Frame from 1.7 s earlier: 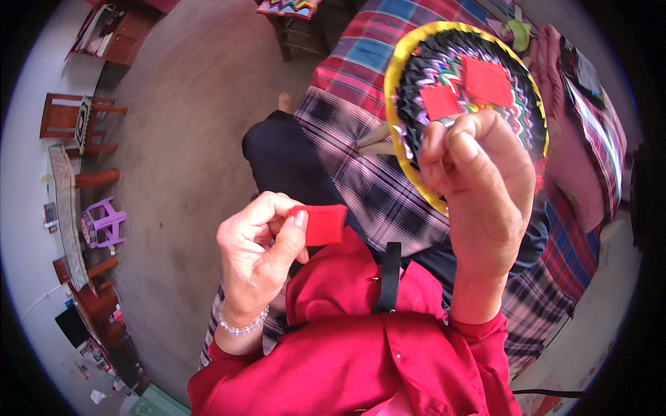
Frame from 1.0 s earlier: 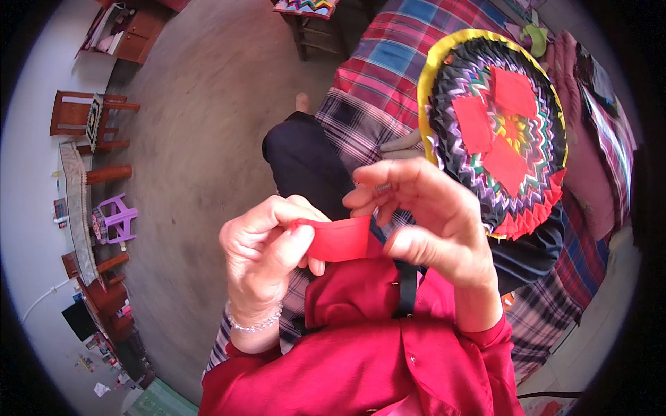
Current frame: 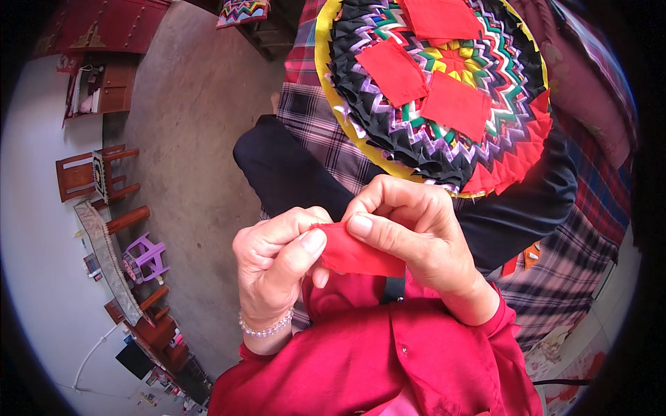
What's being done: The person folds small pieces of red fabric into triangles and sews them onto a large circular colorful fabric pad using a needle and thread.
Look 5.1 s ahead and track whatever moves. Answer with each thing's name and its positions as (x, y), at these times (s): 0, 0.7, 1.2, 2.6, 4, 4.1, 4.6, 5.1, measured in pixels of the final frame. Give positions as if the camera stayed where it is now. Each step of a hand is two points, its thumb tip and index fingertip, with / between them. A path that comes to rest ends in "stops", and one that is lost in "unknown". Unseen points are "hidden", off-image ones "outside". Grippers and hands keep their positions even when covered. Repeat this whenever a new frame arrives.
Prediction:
small red fabric piece: (356, 251) (363, 239) (378, 242) (389, 255) (390, 237) (389, 246) (386, 248) (389, 241)
left hand: (315, 232)/(333, 244) (355, 237)/(340, 232) (260, 202)/(268, 214) (391, 250)/(391, 248) (390, 238)/(393, 236) (384, 233)/(388, 236) (372, 232)/(378, 235) (372, 224)/(382, 232)
right hand: (357, 223)/(354, 229) (367, 215)/(364, 220) (389, 212)/(382, 218) (402, 238)/(407, 233) (415, 265)/(412, 241) (421, 261)/(419, 243) (429, 243)/(424, 213) (416, 241)/(413, 219)

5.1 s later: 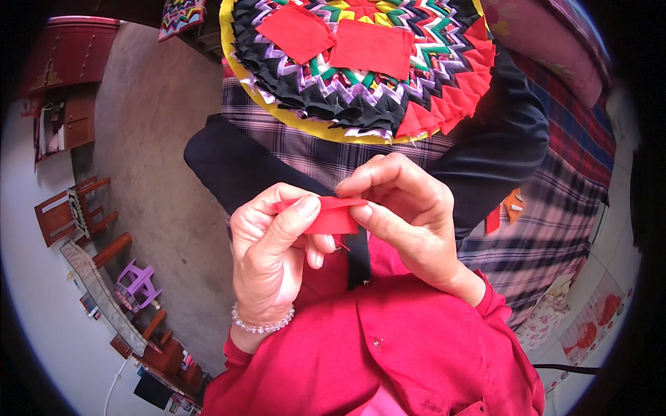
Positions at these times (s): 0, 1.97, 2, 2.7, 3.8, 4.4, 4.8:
small red fabric piece: (328, 214) (336, 221) (337, 222) (341, 216) (336, 205) (335, 207) (344, 216)
left hand: (304, 199)/(319, 206) (334, 214)/(333, 215) (334, 216)/(331, 216) (333, 211)/(338, 203) (334, 186)/(335, 197) (346, 194)/(342, 202) (354, 210)/(357, 213)
right hand: (360, 209)/(350, 184) (355, 216)/(359, 202) (355, 219)/(359, 209) (357, 209)/(371, 203) (366, 203)/(361, 191) (365, 214)/(379, 198) (368, 216)/(373, 198)

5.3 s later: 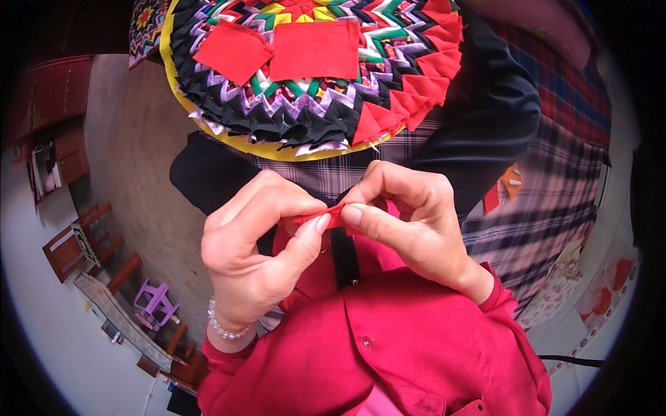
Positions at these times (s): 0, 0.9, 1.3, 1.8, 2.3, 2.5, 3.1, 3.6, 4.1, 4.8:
small red fabric piece: (332, 215) (347, 214) (353, 221) (352, 206) (352, 205) (352, 204) (360, 214) (342, 233) (349, 220) (329, 241)
left hand: (321, 216)/(317, 208) (332, 233)/(345, 218) (306, 208)/(302, 176) (350, 212)/(348, 201) (360, 214)/(360, 201) (360, 211)/(361, 203) (359, 220)/(357, 214) (353, 226)/(354, 222) (347, 229)/(344, 225) (323, 236)/(329, 231)
right hand: (352, 211)/(352, 213) (361, 198)/(352, 200) (375, 196)/(369, 197) (370, 196)/(367, 200) (371, 190)/(374, 194) (372, 188)/(374, 194) (390, 193)/(390, 181) (369, 213)/(376, 201) (428, 197)/(429, 189) (362, 217)/(363, 214)

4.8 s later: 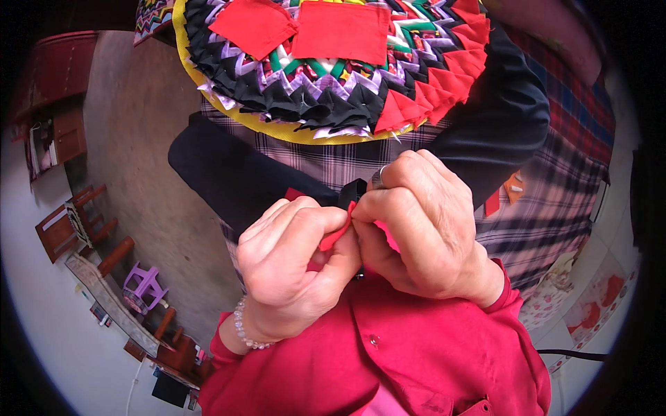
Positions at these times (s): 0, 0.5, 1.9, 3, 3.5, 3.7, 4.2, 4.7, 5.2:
small red fabric piece: (338, 231) (327, 211) (306, 206) (319, 207) (320, 203) (319, 203) (322, 212) (327, 232) (333, 229)
left hand: (331, 226)/(339, 220) (325, 214)/(320, 213) (306, 215)/(307, 212) (308, 210)/(317, 207) (311, 204)/(315, 188) (314, 206)/(319, 197) (314, 211)/(318, 217) (333, 233)/(333, 235) (323, 232)/(330, 238)
right hand: (373, 208)/(377, 204) (409, 209)/(420, 199) (324, 207)/(328, 200) (335, 191)/(336, 193) (334, 187)/(336, 190) (334, 187)/(336, 187) (345, 188)/(340, 190) (345, 213)/(350, 211) (369, 201)/(357, 203)

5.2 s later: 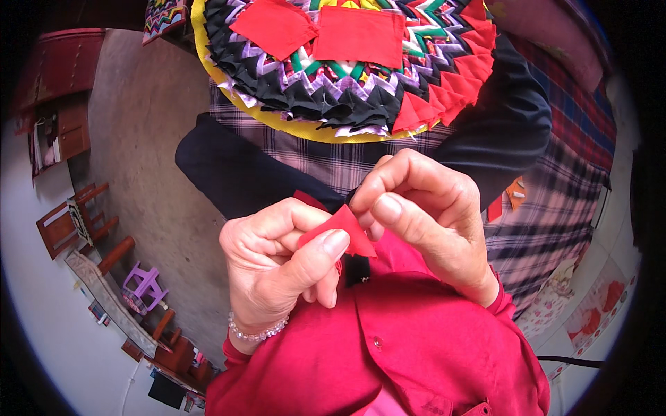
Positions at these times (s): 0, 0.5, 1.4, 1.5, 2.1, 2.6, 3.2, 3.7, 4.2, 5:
small red fabric piece: (343, 230) (352, 227) (350, 157) (350, 156) (333, 155) (326, 180) (355, 130) (349, 155) (347, 170) (368, 206)
round colorful patchwork pad: (344, 30) (344, 30) (344, 30) (344, 30) (344, 30) (342, 31) (344, 30) (351, 47) stops
sewing needle with thread: (412, 137) (412, 137) (412, 137) (412, 137) (412, 137) (412, 137) (407, 143) (401, 175) (445, 171) (392, 160)
left hand: (334, 233)/(340, 239) (359, 234)/(364, 231) (347, 164)/(354, 177) (347, 164)/(354, 176) (325, 163)/(332, 171) (320, 188)/(320, 189) (351, 147)/(356, 138) (341, 166)/(348, 158) (342, 180)/(344, 173) (364, 218)/(368, 207)
right hand: (380, 203)/(367, 205) (381, 214)/(390, 212) (408, 202)/(407, 165) (411, 198)/(397, 167) (422, 189)/(432, 171) (413, 155)/(411, 141) (403, 160)/(406, 131) (393, 172)/(392, 144) (457, 180)/(456, 175) (406, 200)/(401, 174)

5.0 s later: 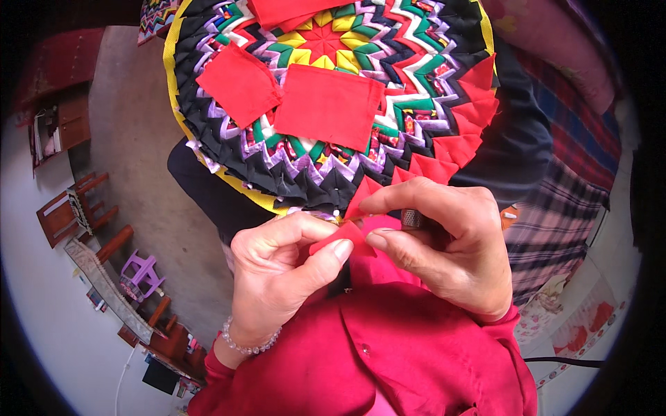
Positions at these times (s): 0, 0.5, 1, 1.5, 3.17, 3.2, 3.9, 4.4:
small red fabric piece: (347, 237) (348, 253) (382, 250) (343, 217) (350, 201) (350, 200) (344, 200) (344, 204)
sewing needle with thread: (361, 218) (371, 244) (413, 232) hidden hidden hidden hidden hidden
left hand: (342, 247)/(346, 238) (356, 259)/(360, 253) (334, 197)/(337, 181) (344, 224)/(338, 190) (346, 206)/(334, 171) (346, 207)/(330, 167) (337, 197)/(338, 176) (338, 205)/(335, 191)
right hand: (382, 237)/(379, 212) (381, 250)/(382, 242) (428, 241)/(424, 234) (373, 206)/(378, 203) (374, 189)/(379, 182) (376, 189)/(379, 180) (378, 222)/(367, 191) (434, 216)/(440, 184)

